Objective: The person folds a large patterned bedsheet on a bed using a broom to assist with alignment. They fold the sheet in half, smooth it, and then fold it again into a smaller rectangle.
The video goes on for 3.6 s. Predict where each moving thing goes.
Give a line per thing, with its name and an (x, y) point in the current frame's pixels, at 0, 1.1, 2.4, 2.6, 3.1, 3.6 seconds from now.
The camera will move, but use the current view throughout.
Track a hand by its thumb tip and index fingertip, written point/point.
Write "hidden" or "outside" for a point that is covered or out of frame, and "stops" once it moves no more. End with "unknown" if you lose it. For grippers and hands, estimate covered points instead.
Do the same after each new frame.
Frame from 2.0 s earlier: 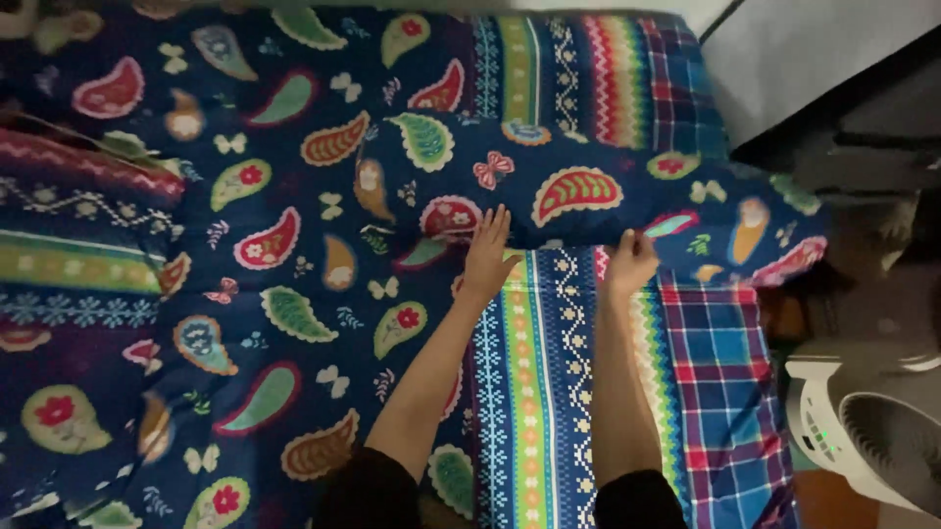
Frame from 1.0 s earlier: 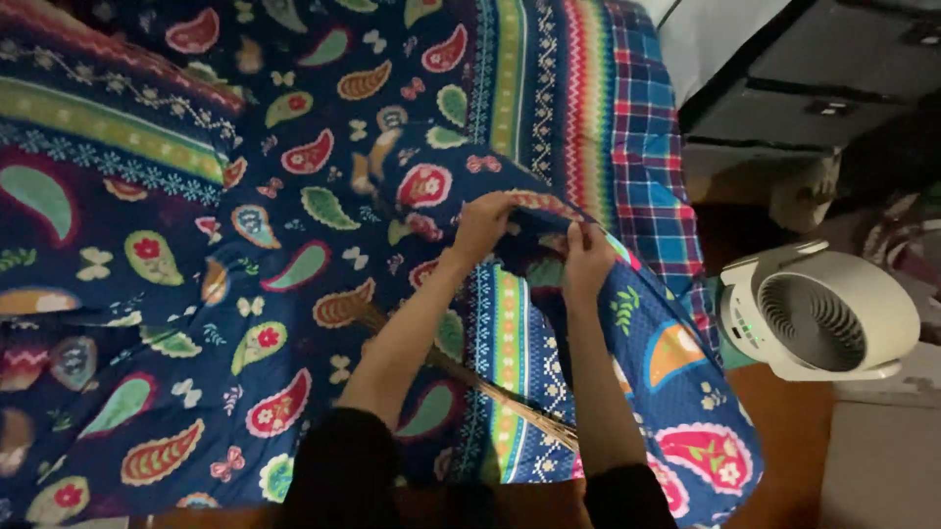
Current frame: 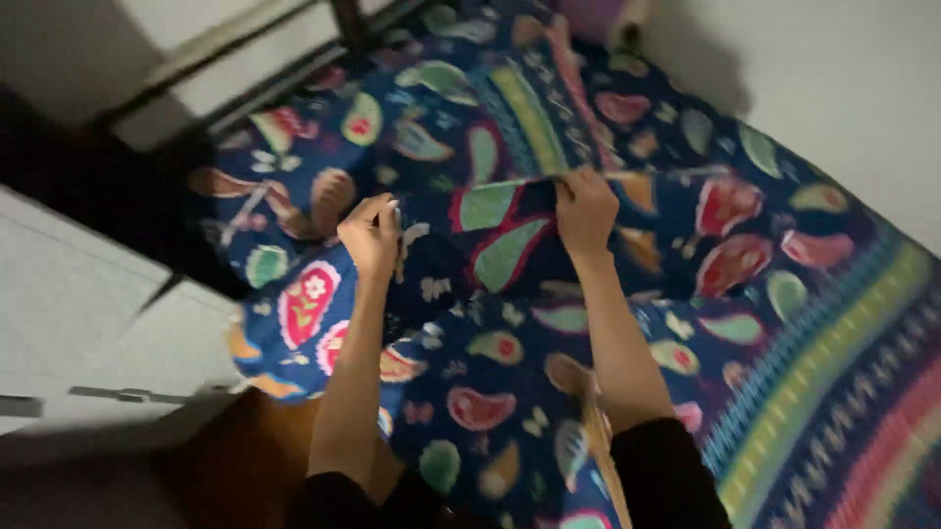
navy paisley bolster pillow: (493, 247) (362, 34) hidden hidden hidden (399, 59)
brown stick broom: (595, 433) (595, 433) (595, 433) (609, 490) (635, 483) (593, 379)
left hand: (399, 190)/(401, 198) (376, 101)/(378, 96) (572, 450)/(578, 434) (571, 473)/(580, 453) (560, 466)/(560, 445) (506, 395)/(514, 370)
right hand: (564, 175)/(563, 172) (439, 84)/(433, 87) outside/(619, 519) outside outside (540, 430)/(559, 421)

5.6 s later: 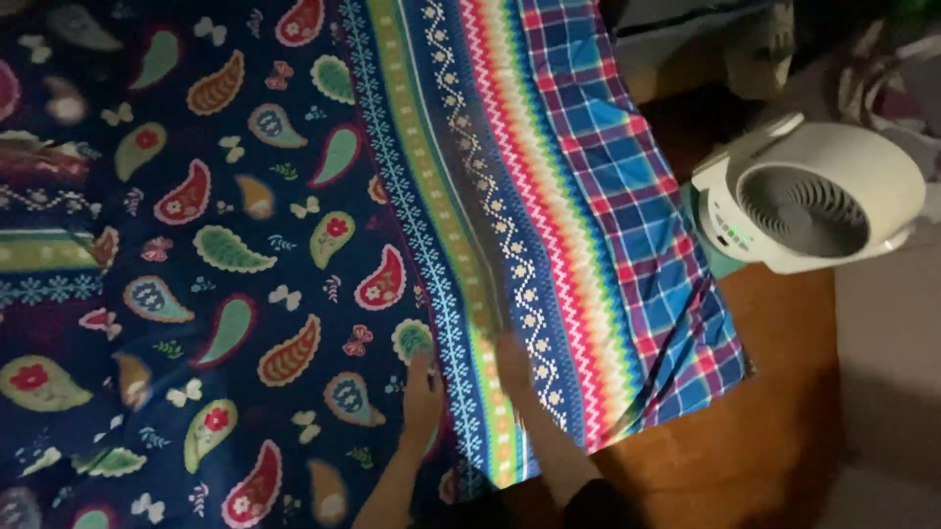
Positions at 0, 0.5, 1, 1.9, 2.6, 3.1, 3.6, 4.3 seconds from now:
brown stick broom: (497, 287) (663, 336) (569, 387) (366, 362) (305, 454) (364, 431) (381, 404) outside
left hand: (437, 371)/(424, 349) (453, 383)/(441, 358) (364, 428)/(355, 402) outside/(232, 527) outside outside (349, 514)/(316, 508) (341, 474)/(309, 470)
right hand: (508, 338)/(508, 325) (623, 381)/(624, 404) (548, 424)/(550, 431) (416, 443)/(390, 413) (346, 459)/(357, 441) (411, 443)/(411, 433) (433, 420)/(426, 406) (406, 474)/(396, 467)

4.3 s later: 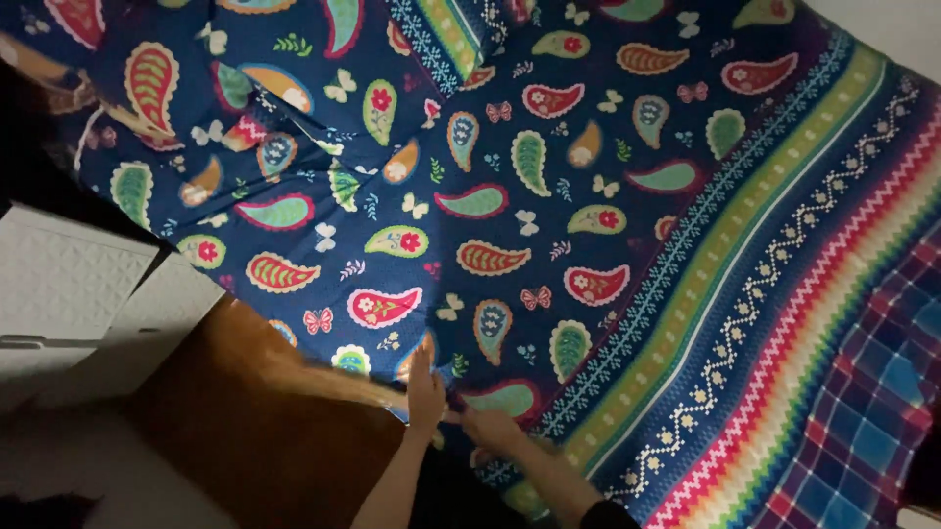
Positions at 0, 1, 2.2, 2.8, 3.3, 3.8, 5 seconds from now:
brown stick broom: (379, 397) (544, 351) (653, 310) (572, 256) (367, 392) (318, 362) (483, 342)
left hand: (436, 369)/(424, 342) (446, 364)/(440, 337) (457, 345)/(455, 321) (443, 319)/(438, 297) (375, 353)/(363, 333) (355, 391)/(336, 371) (406, 377)/(401, 351)
right hand: (460, 419)/(455, 405) (535, 403)/(539, 402) (609, 339)/(606, 350) (558, 316)/(560, 325) (419, 421)/(408, 409) (382, 374)/(391, 371) (479, 392)/(492, 388)

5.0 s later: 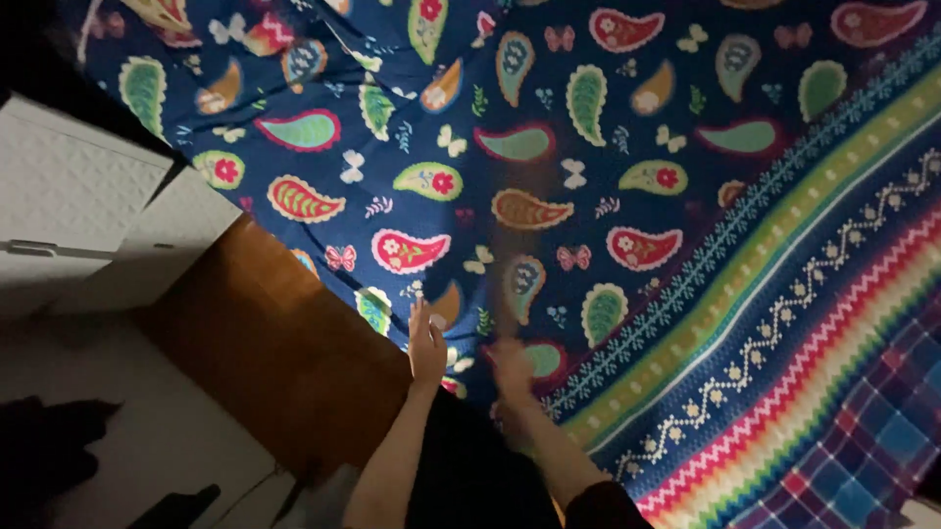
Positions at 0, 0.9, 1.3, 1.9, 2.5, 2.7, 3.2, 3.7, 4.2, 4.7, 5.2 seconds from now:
brown stick broom: (510, 294) (421, 307) (417, 318) (466, 301) (487, 298) (566, 383) (496, 259) (685, 353) (773, 332) (636, 346) (675, 357)
left hand: (430, 323)/(427, 295) (461, 299)/(462, 273) (466, 297)/(469, 271) (510, 280)/(532, 263) (512, 302)/(538, 291) (523, 307)/(548, 297) (545, 305)/(569, 288) (566, 292)/(581, 271) (588, 278)/(603, 255) (604, 321)/(619, 302) (601, 351)/(621, 333)
right hand: (500, 344)/(514, 342) (502, 357)/(497, 345) (485, 392)/(490, 368) (474, 370)/(485, 362) (482, 351)/(469, 350) (534, 403)/(532, 403) (515, 328)/(514, 323) (658, 358)/(655, 362) (727, 354)/(701, 356) (626, 412)/(620, 410) (633, 385)/(625, 392)

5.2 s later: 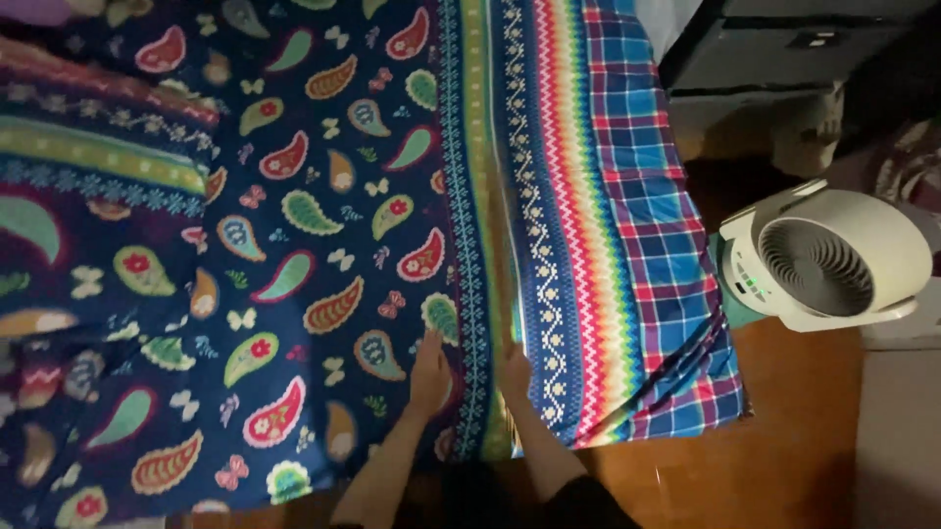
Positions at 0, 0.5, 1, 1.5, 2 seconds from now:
brown stick broom: (507, 301) (465, 312) (435, 335) stops
left hand: (444, 351)/(442, 328) (412, 361)/(407, 335) (398, 332)/(353, 286) (386, 406)/(324, 336) (391, 400)/(345, 337)
right hand: (502, 344)/(509, 352) (463, 358)/(468, 332) (411, 312)/(428, 259) (421, 380)/(438, 302) (422, 388)/(427, 327)

